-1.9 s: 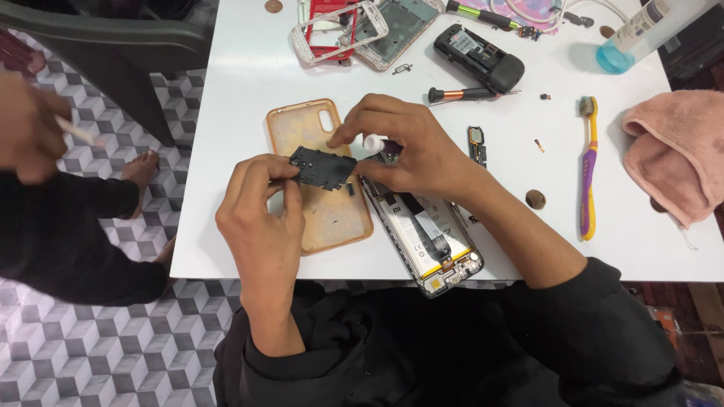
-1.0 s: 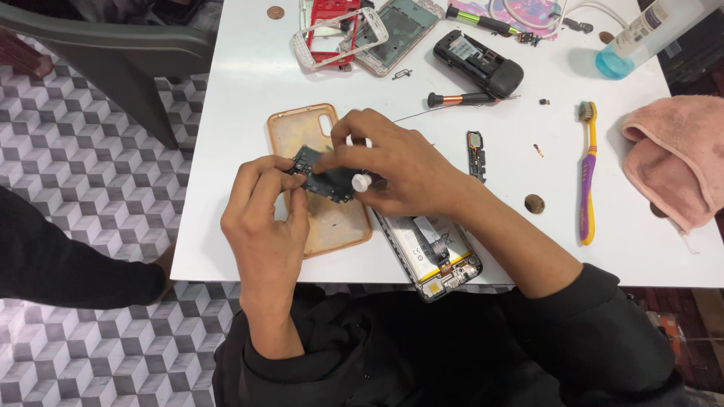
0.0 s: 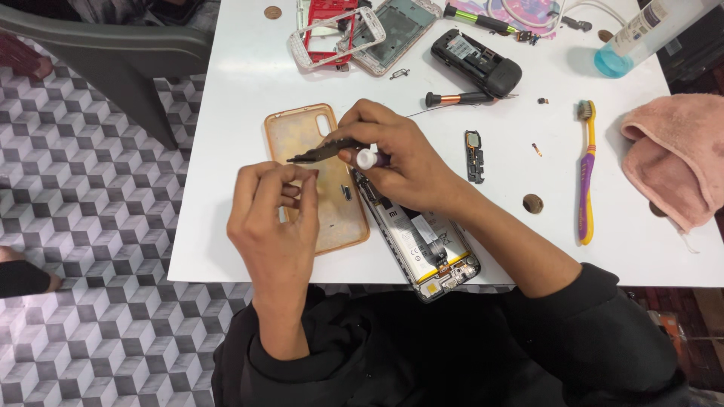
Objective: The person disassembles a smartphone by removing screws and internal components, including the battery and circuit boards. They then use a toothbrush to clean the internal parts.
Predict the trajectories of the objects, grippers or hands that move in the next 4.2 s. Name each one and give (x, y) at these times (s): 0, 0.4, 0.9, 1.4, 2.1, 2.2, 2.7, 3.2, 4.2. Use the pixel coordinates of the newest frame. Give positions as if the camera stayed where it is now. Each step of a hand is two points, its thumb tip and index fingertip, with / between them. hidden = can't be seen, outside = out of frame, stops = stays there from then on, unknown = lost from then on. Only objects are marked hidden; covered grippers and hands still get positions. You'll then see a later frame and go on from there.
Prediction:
black plastic motherboard cover: (321, 153) (321, 159) (318, 159) (323, 163) (380, 101) (413, 90) (388, 93) (387, 97) (387, 108)
purple screwdriver with white cap: (373, 159) (372, 167) (374, 168) (370, 172) (437, 90) (464, 63) (437, 66) (433, 70) (431, 76)
left hand: (310, 178)/(301, 170) (316, 178)/(305, 172) (318, 177)/(305, 171) (318, 181)/(304, 176) (315, 193)/(311, 184) (313, 195)/(314, 183) (343, 197)/(351, 183) (342, 198)/(352, 183) (354, 201)/(361, 185)
right hand: (344, 156)/(325, 141) (336, 171)/(322, 156) (337, 173)/(322, 156) (340, 176)/(326, 163) (385, 88)/(382, 63) (406, 64)/(403, 42) (408, 61)/(400, 59) (413, 67)/(402, 64) (399, 70)/(389, 68)

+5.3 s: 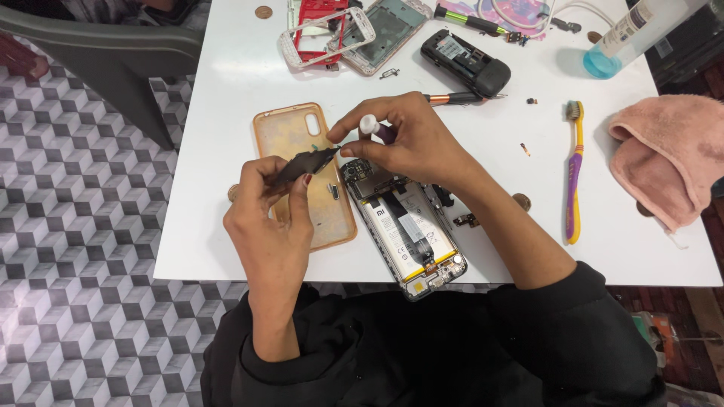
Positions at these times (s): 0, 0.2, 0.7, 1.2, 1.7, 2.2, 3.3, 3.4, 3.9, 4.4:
black plastic motherboard cover: (303, 166) (299, 169) (295, 178) (295, 177) (296, 178) (300, 177) (305, 182) stops
purple screwdriver with white cap: (379, 130) (375, 135) (374, 146) (373, 143) (378, 144) (376, 142) (369, 152) (369, 155) (367, 161) (373, 143)
left hand: (303, 179)/(286, 169) (298, 177)/(281, 168) (317, 176)/(279, 156) (315, 174)/(283, 164) (314, 173)/(283, 165) (318, 175)/(289, 166) (321, 175)/(307, 164) (318, 175)/(307, 168) (315, 178)/(307, 174) (316, 189)/(312, 183)
right hand: (349, 156)/(337, 139) (344, 157)/(333, 143) (347, 171)/(334, 163) (342, 169)/(337, 157) (352, 165)/(341, 155) (353, 169)/(354, 158) (354, 158)/(334, 152) (354, 159)/(335, 150) (352, 166)/(338, 153) (356, 154)/(332, 138)

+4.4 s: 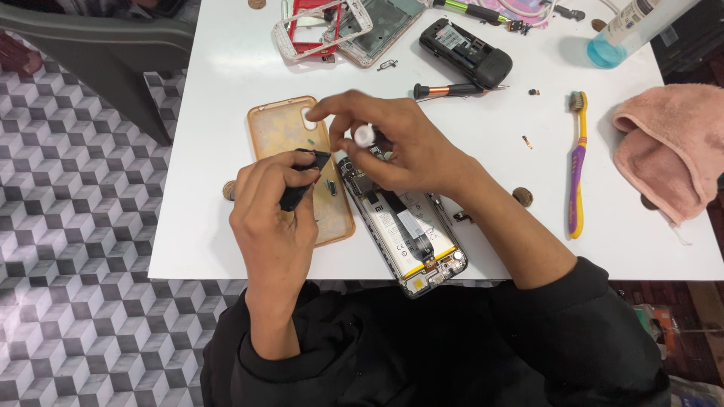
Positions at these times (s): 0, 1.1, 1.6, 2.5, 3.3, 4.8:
black plastic motherboard cover: (302, 176) (301, 172) (348, 77) (375, 95) stops
purple screwdriver with white cap: (369, 137) (365, 141) (402, 86) (399, 136) (411, 113) (423, 100)
phone motherboard: (370, 175) (370, 175) (370, 175) (376, 165) (369, 145) (402, 77)
left hand: (311, 185)/(306, 180) (306, 184)/(305, 173) (336, 192)/(308, 148) (384, 238)/(347, 177) (342, 189)/(337, 170) (423, 276)/(385, 190)
right hand: (351, 148)/(326, 132) (351, 152)/(325, 137) (380, 89)/(381, 81) (384, 182)/(369, 147) (377, 136)/(374, 124) (394, 112)/(389, 94)

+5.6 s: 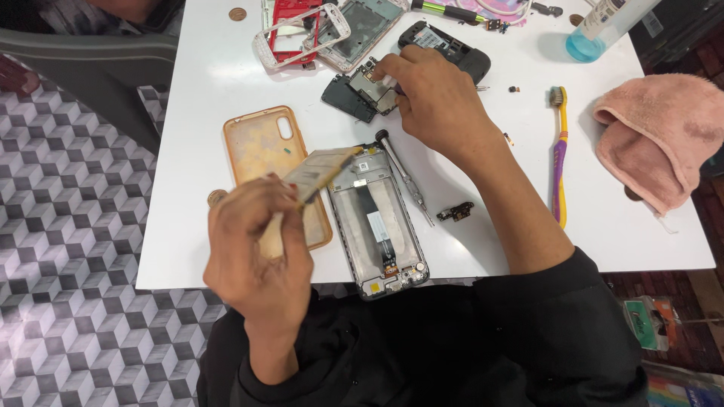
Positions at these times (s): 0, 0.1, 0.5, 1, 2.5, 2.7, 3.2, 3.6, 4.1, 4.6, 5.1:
purple screwdriver with white cap: (394, 84) (397, 91) (413, 130) (413, 130) (413, 130) (413, 130) (413, 130) (413, 130) (413, 130) (413, 130) hidden
phone motherboard: (374, 87) (373, 88) hidden hidden (395, 75) (395, 75) (395, 75) (395, 75) (403, 74) (354, 69) (289, 151)
white phone battery with yellow edges: (321, 173) (309, 168) (286, 156) (351, 80) (347, 91) stops
yellow and purple toothbrush: (560, 156) (560, 156) (560, 156) (560, 156) (560, 156) (560, 156) (585, 117) (458, 63) (462, 80) (427, 65) (362, 98)
left hand: (294, 199)/(285, 197) (281, 189)/(268, 183) (274, 184)/(243, 186) (336, 200)/(327, 175) (410, 280)/(416, 261) (408, 274)/(415, 250) (392, 256)/(394, 239) (343, 221)/(344, 212) (347, 216)/(347, 202) (303, 196)/(260, 133) (267, 184)/(268, 132)
right hand: (406, 97)/(381, 77) (408, 98)/(381, 77) (356, 150)/(337, 116) (374, 52)/(372, 53) (452, 77)/(469, 64) (500, 92)/(534, 77) (570, 81)/(582, 62) (435, 62)/(411, 30) (406, 95)/(403, 50) (393, 110)/(375, 37) (361, 133)/(338, 102)

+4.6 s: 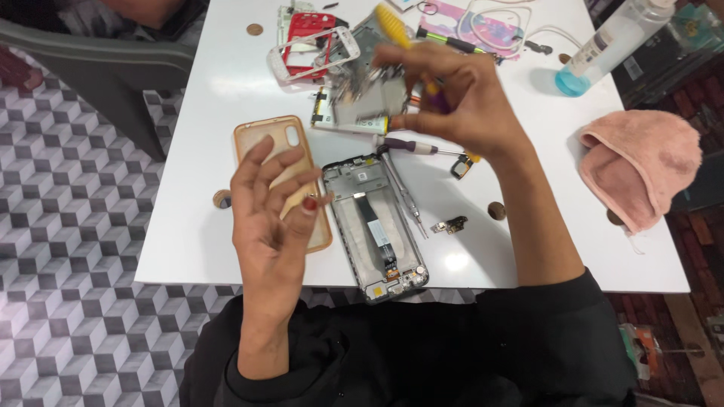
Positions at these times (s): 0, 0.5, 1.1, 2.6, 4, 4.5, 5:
phone motherboard: (368, 90) (306, 158) (313, 151) (296, 147) (306, 159) (302, 160) (288, 157)
yellow and purple toothbrush: (433, 90) (382, 113) (381, 160) (399, 144) (401, 143) (382, 136) (363, 155)
left hand: (312, 201)/(274, 142) (278, 189)/(280, 142) (270, 204)/(285, 143) (295, 195)/(269, 162) (304, 195)/(283, 156) (300, 194)/(280, 151) (288, 193)/(267, 151)
right hand: (395, 130)/(384, 64) (367, 147)/(348, 119) (373, 173)/(362, 160) (376, 164)/(369, 148) (391, 148)/(378, 144) (377, 132)/(363, 139) (366, 140)/(358, 154)

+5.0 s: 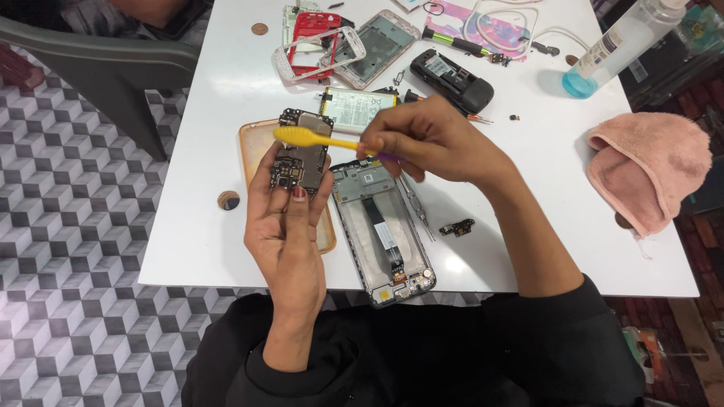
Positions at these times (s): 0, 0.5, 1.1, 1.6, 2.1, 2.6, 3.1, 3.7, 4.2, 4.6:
phone motherboard: (301, 153) (294, 152) (327, 158) (335, 157) (307, 152) (309, 152) (319, 153) (352, 125) (353, 125) (355, 114)
yellow and purple toothbrush: (379, 151) (375, 115) (384, 127) (384, 150) (406, 118) (404, 118) (411, 81) (408, 124) stops
left hand: (297, 190)/(277, 146) (296, 192)/(272, 148) (320, 192)/(305, 148) (292, 188)/(309, 153) (278, 188)/(287, 156) (280, 185)/(288, 153) (288, 185)/(299, 153) (286, 186)/(302, 152) (261, 187)/(286, 150) (277, 191)/(303, 153)
right hand: (378, 136)/(369, 151) (369, 107)/(402, 118) (384, 99)/(417, 114) (389, 102)/(416, 128) (422, 70)/(441, 107) (424, 70)/(439, 107) (414, 62)/(412, 96) (382, 140)/(401, 141) (392, 134)/(408, 137) (369, 126)/(390, 127)

